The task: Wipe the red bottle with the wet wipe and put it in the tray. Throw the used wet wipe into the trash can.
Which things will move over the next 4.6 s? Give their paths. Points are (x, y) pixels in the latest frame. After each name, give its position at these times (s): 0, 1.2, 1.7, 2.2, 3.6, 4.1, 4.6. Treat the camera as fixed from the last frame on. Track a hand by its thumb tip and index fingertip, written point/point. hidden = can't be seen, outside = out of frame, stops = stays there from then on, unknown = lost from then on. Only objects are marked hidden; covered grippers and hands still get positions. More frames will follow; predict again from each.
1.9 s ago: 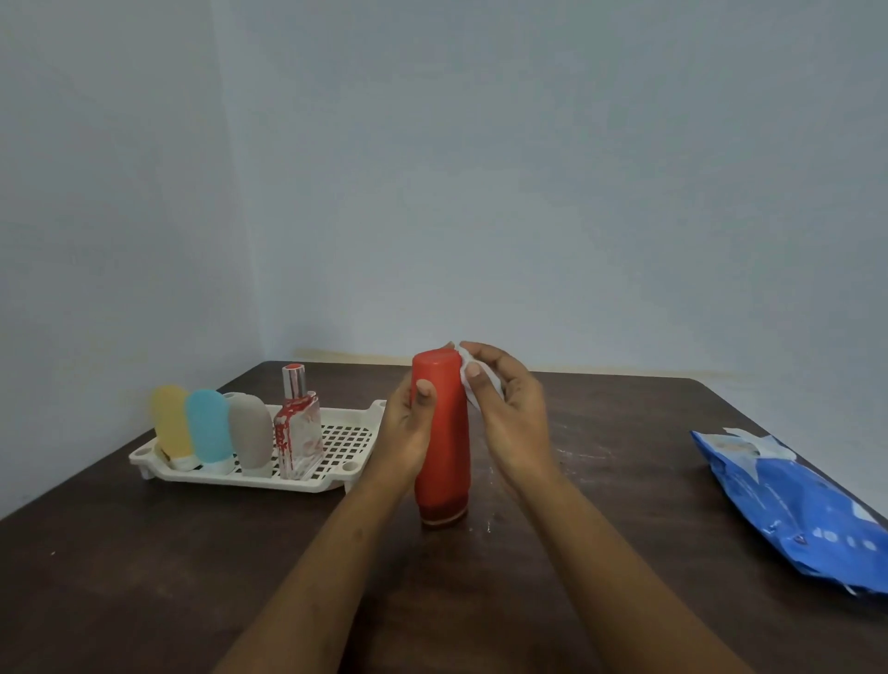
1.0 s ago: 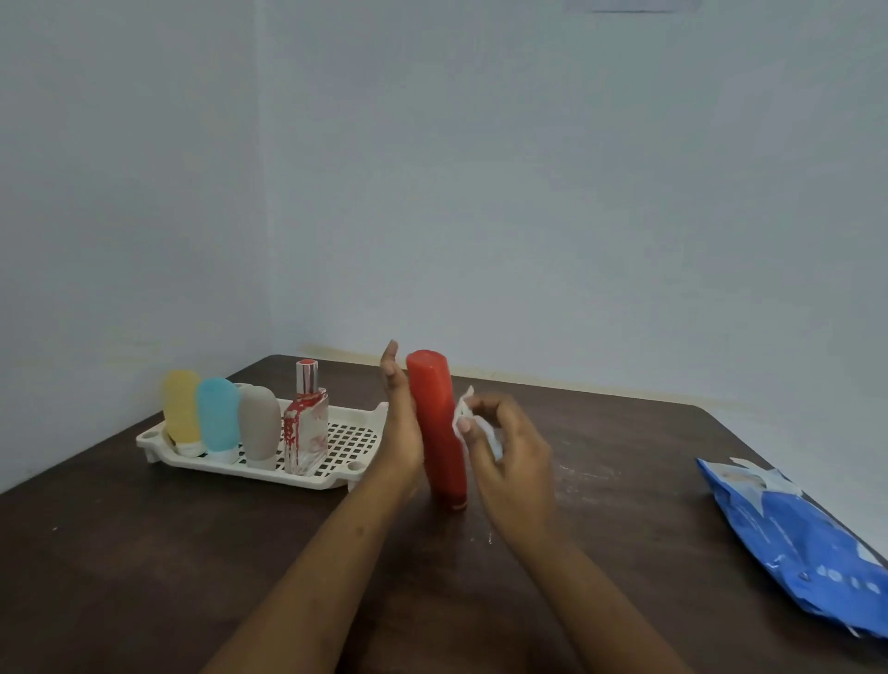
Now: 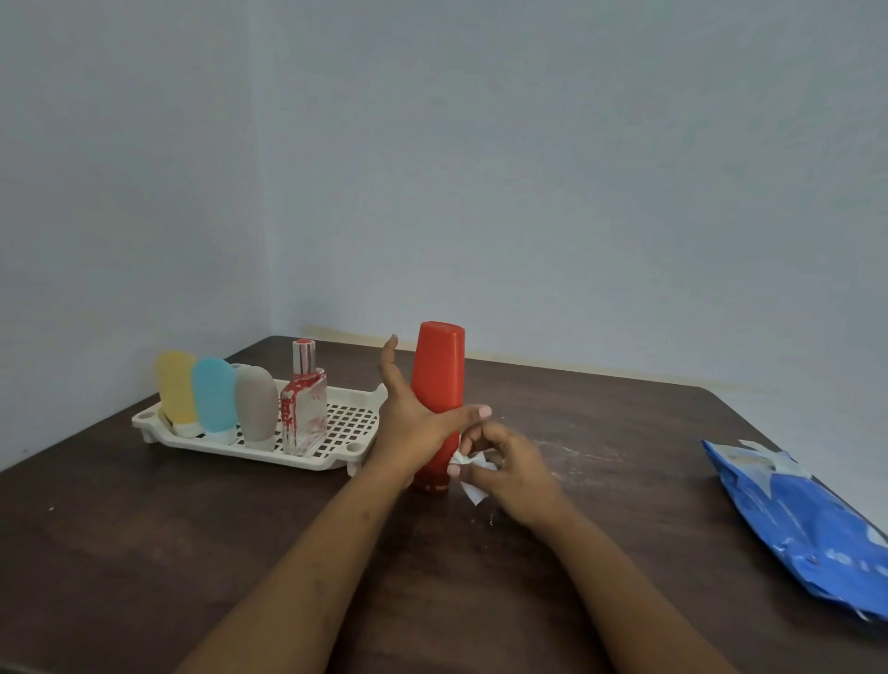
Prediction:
tall red bottle: (437, 403) (379, 364) (408, 369) (364, 359) (338, 371) (337, 375) (332, 397)
white wet wipe: (473, 472) (476, 435) (459, 469) (486, 457) (477, 454) (478, 456) (674, 473)
left hand: (491, 403)/(398, 330) (411, 336)/(340, 324) (443, 347)/(383, 319) (414, 340)/(324, 323) (364, 370)/(301, 334) (374, 389)/(299, 339) (606, 464)/(548, 410)
right hand: (449, 467)/(460, 456) (466, 427)/(467, 400) (445, 461)/(433, 447) (483, 445)/(461, 443) (476, 443)/(459, 439) (479, 439)/(465, 431) (675, 486)/(674, 455)

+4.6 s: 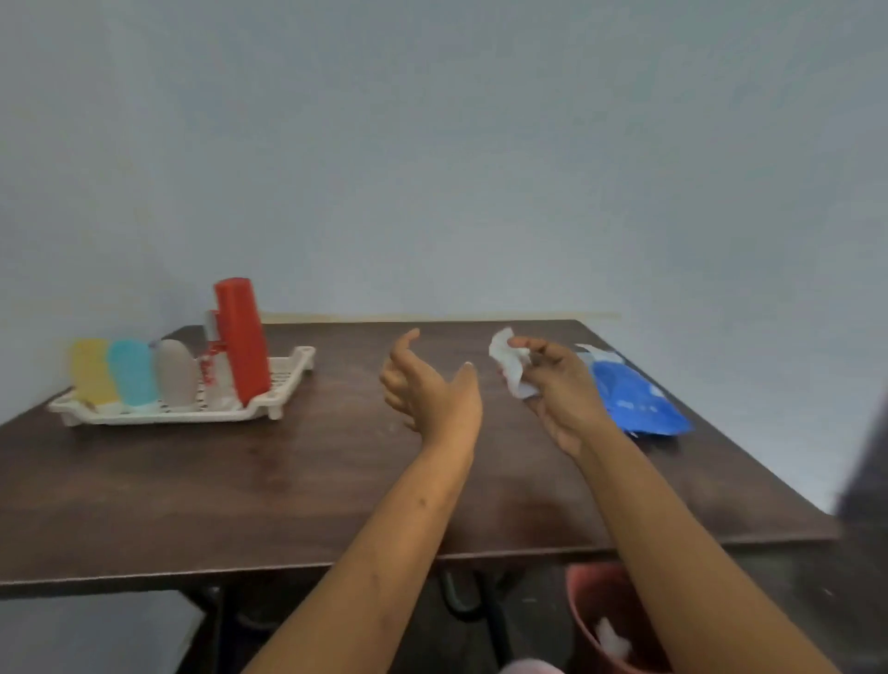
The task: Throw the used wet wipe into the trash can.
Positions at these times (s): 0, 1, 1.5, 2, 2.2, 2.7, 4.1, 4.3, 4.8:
white wet wipe: (511, 363) (731, 643) (674, 656) (647, 666) (654, 671) outside outside outside hidden
reddish-brown trash can: (617, 618) (617, 618) (617, 618) (642, 629) (640, 626) outside outside stops
left hand: (464, 364)/(420, 332) (652, 641)/(652, 630) (633, 637)/(634, 629) (626, 642)/(626, 633) (624, 645)/(624, 636) outside outside outside outside
right hand: (513, 372)/(508, 350) (731, 650)/(725, 635) (687, 654)/(684, 654) outside (646, 670)/outside outside outside outside outside

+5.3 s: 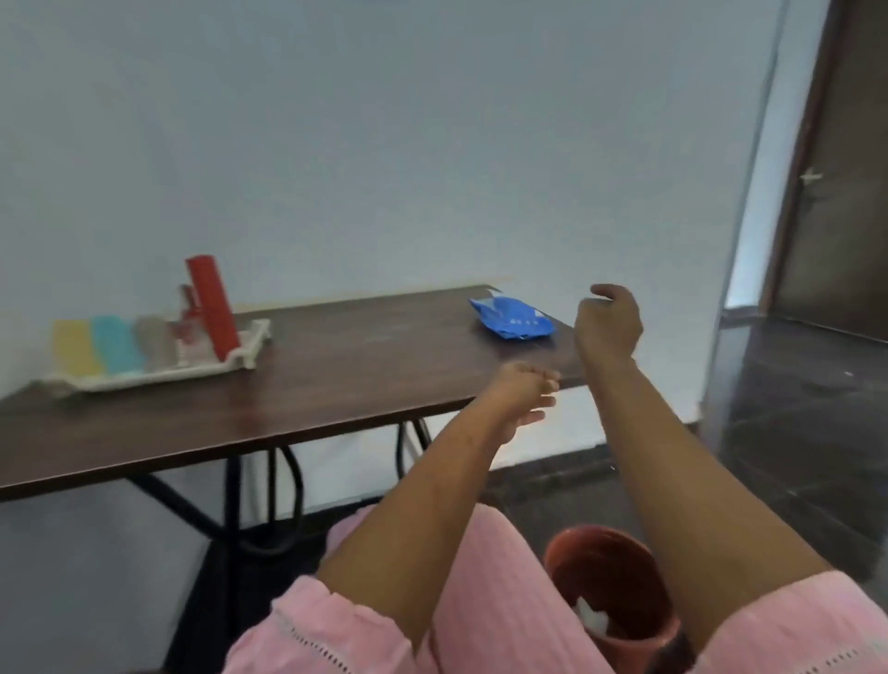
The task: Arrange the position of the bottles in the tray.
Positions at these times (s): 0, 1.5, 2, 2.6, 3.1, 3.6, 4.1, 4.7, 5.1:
tall red bottle: (214, 307) (214, 307) (278, 306) (307, 308) (336, 294) (355, 264) (382, 272) stops
white perforated plastic tray: (164, 361) (216, 357) (277, 343) (300, 337) (332, 324) (342, 322) stops
gray squeeze bottle: (157, 343) (157, 343) (157, 343) (157, 343) (157, 343) (157, 343) (308, 304) (305, 303) (301, 294)
clear and red perfume bottle: (193, 336) (193, 336) (193, 336) (193, 336) (193, 336) (193, 336) (193, 336) (193, 336) (323, 307)
left hand: (549, 389)/(559, 382) (109, 354)/(118, 349) (179, 348)/(185, 336) (207, 341)/(212, 328) (252, 331)/(263, 312) (270, 258)/(280, 244) (306, 297)/(319, 281) (303, 303)/(317, 296) (297, 296)/(308, 295)
right hand: (597, 309)/(594, 287) (296, 338)/(282, 333) (278, 331)/(289, 312) (327, 330)/(328, 310) (353, 314)/(354, 294) (361, 298)/(366, 285) (371, 302)/(383, 290) (335, 287)/(339, 268) (311, 323)/(328, 305)

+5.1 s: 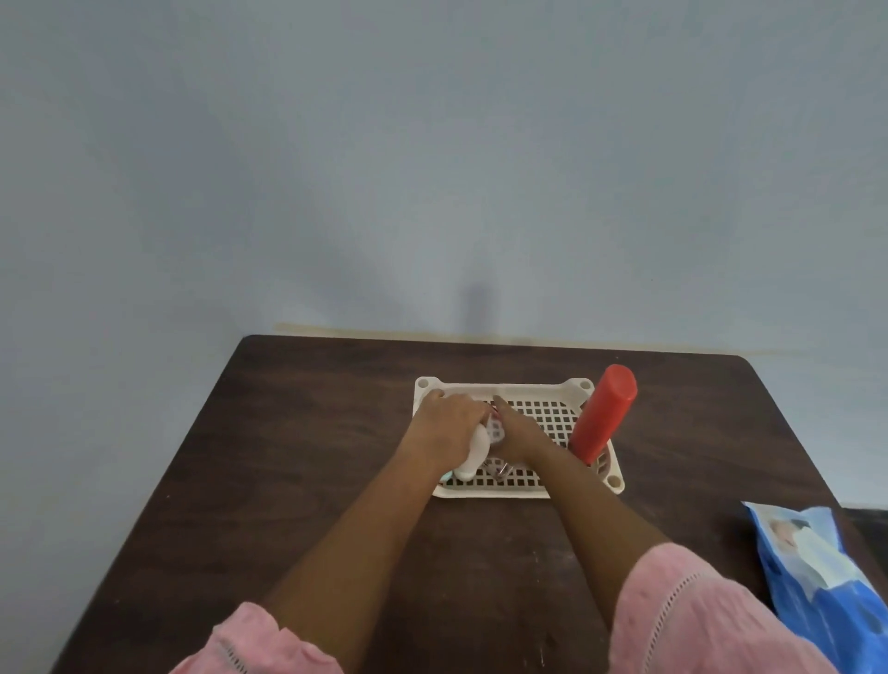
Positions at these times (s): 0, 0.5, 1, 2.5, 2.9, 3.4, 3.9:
yellow squeeze bottle: (429, 428) (429, 428) (429, 428) (430, 432) (434, 431) (444, 456) (447, 462)
light blue squeeze bottle: (446, 458) (446, 458) (446, 458) (441, 449) (463, 451) (471, 448) (474, 450)
gray squeeze bottle: (473, 450) (506, 454) (521, 453) stops
clear and red perfume bottle: (495, 432) (536, 434) (548, 440) (554, 458) stops
left hand: (462, 426)/(477, 414) (492, 433)/(500, 424) (507, 440)/(514, 426) (417, 439)/(446, 400) (433, 435)/(449, 405) (434, 447)/(457, 410) (443, 464)/(462, 409)
right hand: (474, 453)/(496, 391) (527, 450)/(546, 437) (541, 458)/(564, 448) (428, 463)/(445, 405) (459, 461)/(468, 407) (466, 462)/(477, 399) (478, 465)/(474, 389)

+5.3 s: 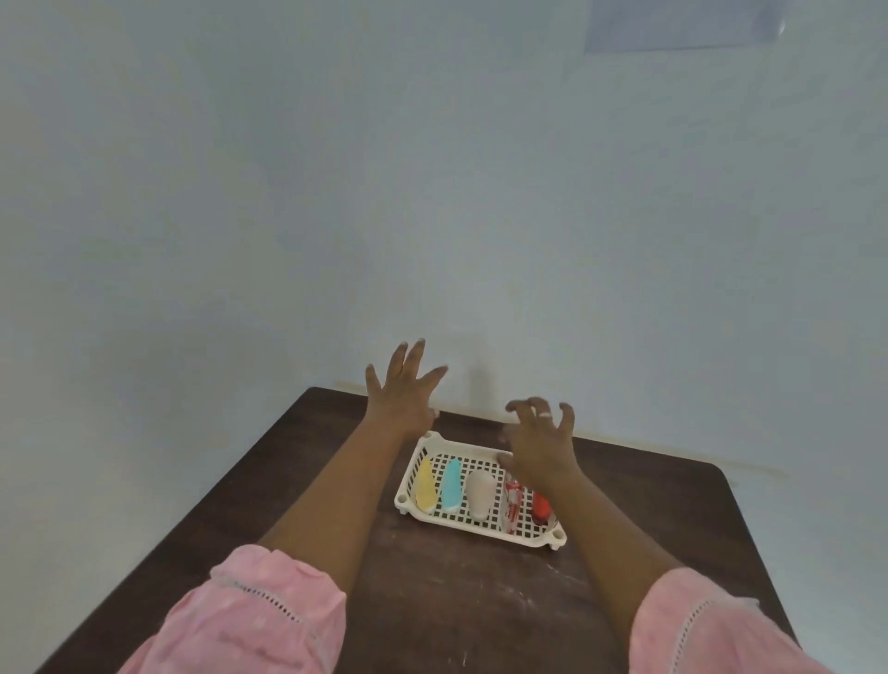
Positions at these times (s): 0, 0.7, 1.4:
left hand: (436, 406)/(444, 360) (427, 469)/(444, 437) (433, 464)/(441, 426)
right hand: (495, 452)/(500, 439) (475, 463)/(476, 455) (460, 451)/(476, 457)

